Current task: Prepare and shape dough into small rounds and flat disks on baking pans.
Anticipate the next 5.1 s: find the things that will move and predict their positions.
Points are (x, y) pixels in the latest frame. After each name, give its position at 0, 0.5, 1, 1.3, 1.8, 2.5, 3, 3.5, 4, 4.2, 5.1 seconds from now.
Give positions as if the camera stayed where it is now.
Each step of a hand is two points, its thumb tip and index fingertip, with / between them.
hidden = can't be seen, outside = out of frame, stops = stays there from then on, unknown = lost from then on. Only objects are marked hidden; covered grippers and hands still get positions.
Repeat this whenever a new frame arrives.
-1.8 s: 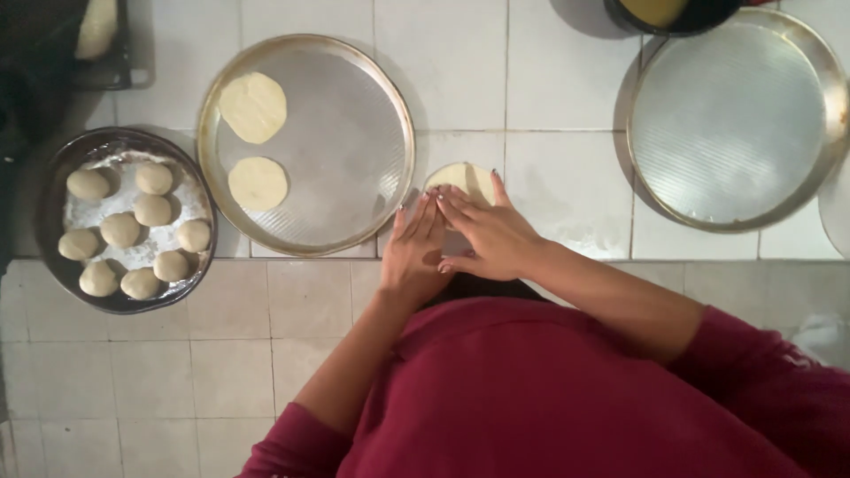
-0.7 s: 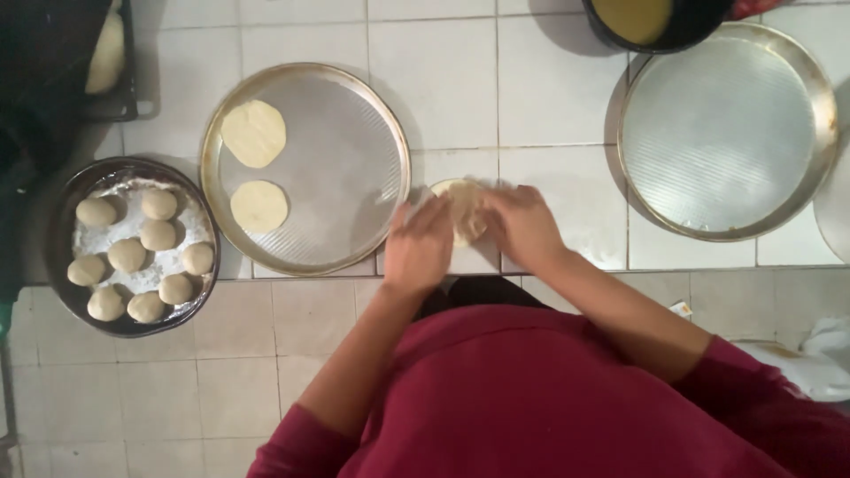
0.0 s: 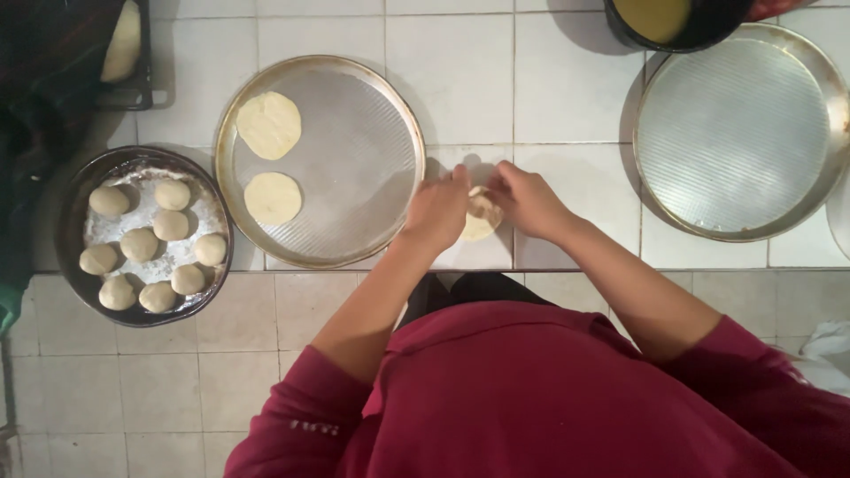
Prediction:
flat dough disk: (475, 214) (378, 229) (338, 230) (336, 228) (335, 224) (342, 222) stops
flat dough disk: (272, 198) (272, 198) (272, 198) (272, 198) (272, 198) (272, 198) (280, 207) (478, 234) (493, 215) (495, 215) (490, 207)
left hand: (458, 192)/(457, 180) (343, 236)/(341, 223) (280, 229)/(276, 217) (307, 276)/(295, 248) (321, 276)/(289, 229) (252, 188)/(224, 166) (259, 204)/(259, 191) (480, 230)/(454, 184) (494, 218)/(473, 194) (506, 278)/(503, 237) (513, 274)/(492, 201)
right hand: (485, 192)/(495, 183) (376, 247)/(363, 222) (314, 239)/(297, 207) (314, 277)/(298, 245) (302, 286)/(302, 233) (362, 224)/(354, 206) (422, 209)/(417, 204) (488, 233)/(484, 226) (524, 216)/(530, 189) (515, 273)/(508, 230) (494, 286)/(500, 207)

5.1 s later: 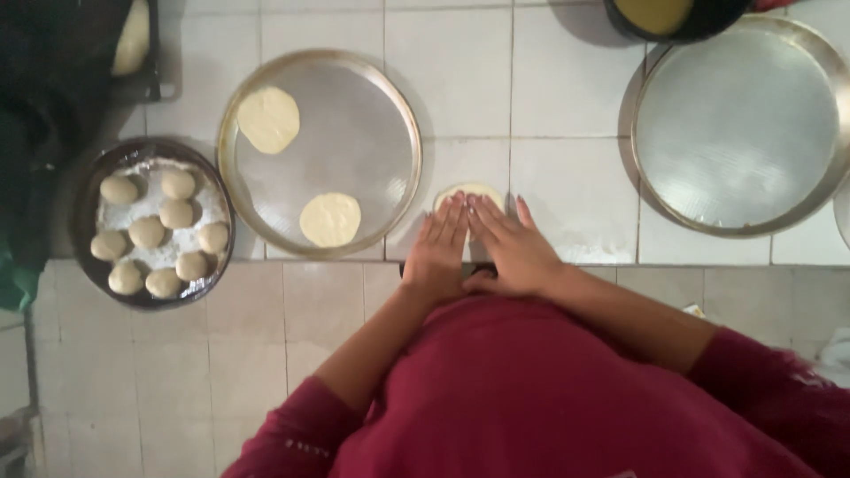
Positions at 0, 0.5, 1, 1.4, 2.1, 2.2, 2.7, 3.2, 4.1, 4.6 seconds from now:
flat dough disk: (469, 208) (466, 210) (461, 212) (460, 216) (461, 208) (461, 205) (458, 208) (465, 206) (267, 206) (267, 203)
left hand: (487, 274)/(465, 202) (482, 249)/(446, 183) (485, 269)/(457, 209) (474, 252)/(454, 202) (480, 277)/(446, 213) (476, 270)/(447, 207) (441, 213)/(437, 190) (442, 203)/(433, 189) (236, 215)/(220, 202) (274, 245)/(238, 213)
right hand: (465, 286)/(473, 208) (472, 254)/(473, 182) (471, 264)/(472, 195) (463, 250)/(455, 193) (473, 275)/(473, 198) (471, 278)/(470, 203) (466, 237)/(457, 193) (457, 184)/(463, 178) (254, 207)/(233, 188) (274, 251)/(249, 208)

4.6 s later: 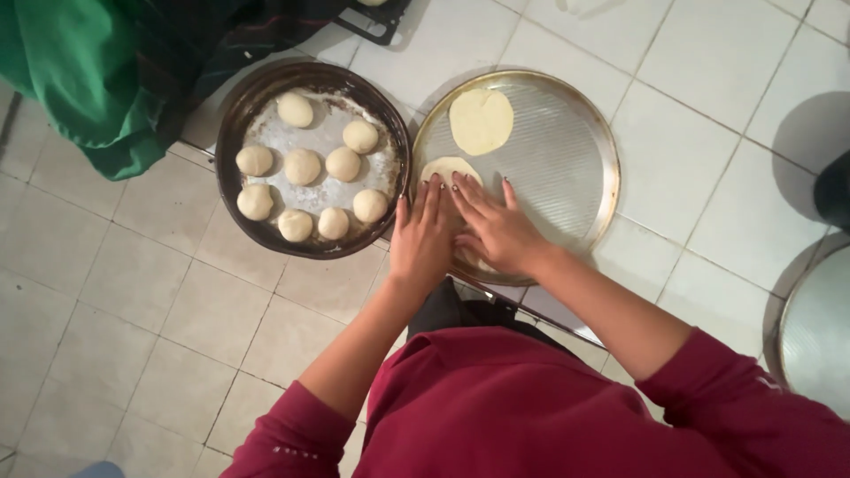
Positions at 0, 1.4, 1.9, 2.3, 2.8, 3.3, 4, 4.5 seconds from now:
small dough ball: (333, 223) hidden (629, 293) (631, 291) (635, 282) (638, 284) (637, 279) (627, 279)
left hand: (451, 232)/(441, 187) (408, 209)/(400, 170) (642, 314)/(650, 280) (633, 360)/(653, 310) (639, 340)/(658, 286) (672, 283)/(681, 251) (663, 297)/(653, 282) (636, 329)/(643, 299)
right hand: (456, 241)/(454, 188) (611, 283)/(607, 269) (659, 304)/(671, 288) (627, 357)/(652, 308) (652, 338)/(675, 282) (760, 309)/(753, 279) (700, 353)/(714, 332) (642, 341)/(660, 300)

